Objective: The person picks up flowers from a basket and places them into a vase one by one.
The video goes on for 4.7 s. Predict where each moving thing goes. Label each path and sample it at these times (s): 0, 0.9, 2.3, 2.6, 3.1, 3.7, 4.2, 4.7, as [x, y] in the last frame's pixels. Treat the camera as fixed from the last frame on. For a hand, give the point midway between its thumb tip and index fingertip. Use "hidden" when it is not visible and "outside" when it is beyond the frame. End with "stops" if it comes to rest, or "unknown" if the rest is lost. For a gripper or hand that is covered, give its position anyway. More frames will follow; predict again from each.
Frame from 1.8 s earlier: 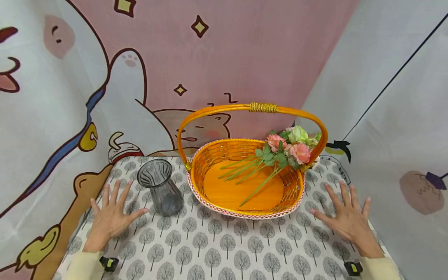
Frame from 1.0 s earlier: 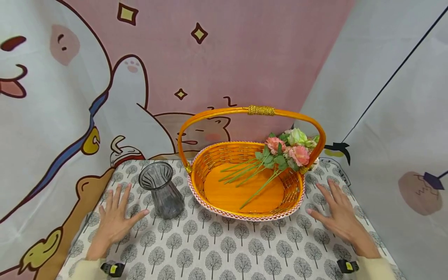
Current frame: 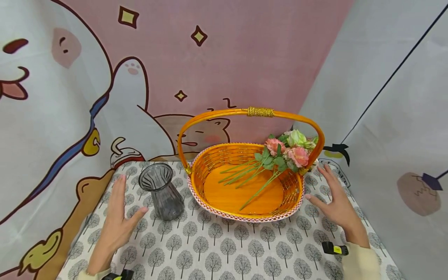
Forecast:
left hand: [141, 192] [187, 174] [240, 163] [249, 166] [258, 170] [265, 172] stops
right hand: [318, 182] [322, 153] stops

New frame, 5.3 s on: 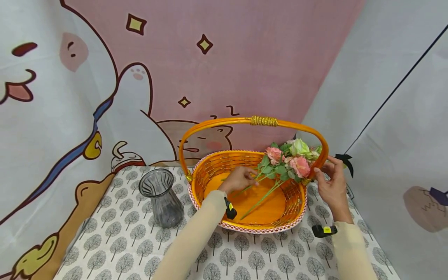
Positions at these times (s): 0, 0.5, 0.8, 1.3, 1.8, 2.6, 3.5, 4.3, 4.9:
coral pink flower stem: [276, 166] [275, 166] [275, 166] [272, 164] [273, 163] [271, 165] [250, 165] [185, 142] [152, 123]
left hand: [264, 180] [263, 181] [262, 181] [261, 178] [260, 177] [255, 177] [233, 181] [183, 165] [159, 150]

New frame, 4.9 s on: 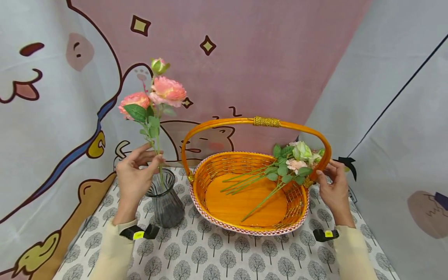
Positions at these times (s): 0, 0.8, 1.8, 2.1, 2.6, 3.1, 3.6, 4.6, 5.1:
coral pink flower stem: [154, 123] [156, 144] [157, 156] [157, 158] [161, 176] stops
left hand: [161, 150] [159, 163] [160, 175] [157, 177] [149, 182] [145, 173] [175, 173] [223, 177] [244, 183]

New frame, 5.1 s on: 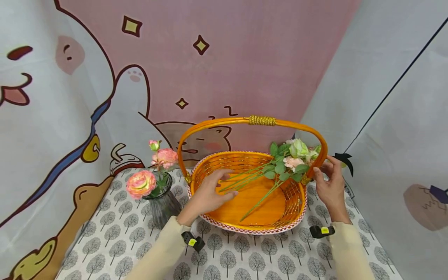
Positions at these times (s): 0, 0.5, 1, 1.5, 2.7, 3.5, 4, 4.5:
pale peach flower stem: [283, 177] [283, 177] [283, 177] [283, 177] [284, 175] [281, 167] [276, 161] [271, 154]
left hand: [241, 183] [261, 184] [272, 189] [274, 187] [273, 191] [271, 184] [270, 179] [267, 173]

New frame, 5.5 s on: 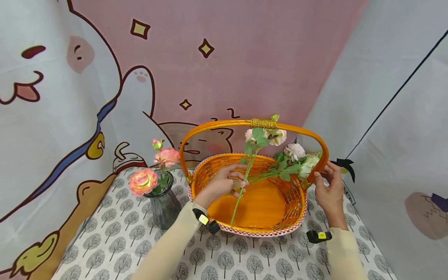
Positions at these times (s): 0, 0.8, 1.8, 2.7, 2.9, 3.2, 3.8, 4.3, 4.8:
pale peach flower stem: [253, 156] [238, 171] [200, 155] [132, 123] [126, 119] [120, 117] [115, 119] [135, 120] [140, 126]
left hand: [253, 175] [228, 199] [194, 189] [151, 155] [146, 150] [140, 143] [138, 143] [147, 147] [153, 151]

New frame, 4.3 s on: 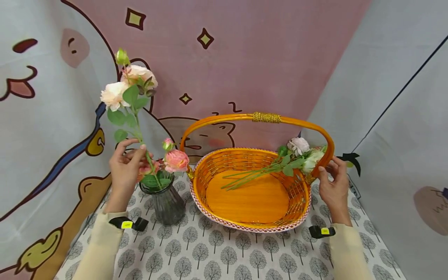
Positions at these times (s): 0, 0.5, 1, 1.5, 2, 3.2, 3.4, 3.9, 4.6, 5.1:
pale peach flower stem: [133, 117] [139, 122] [143, 127] [154, 145] [149, 143] [160, 156] stops
left hand: [146, 143] [153, 148] [155, 154] [161, 170] [153, 157] [162, 168] [157, 164] [145, 155] [164, 164] [208, 169]

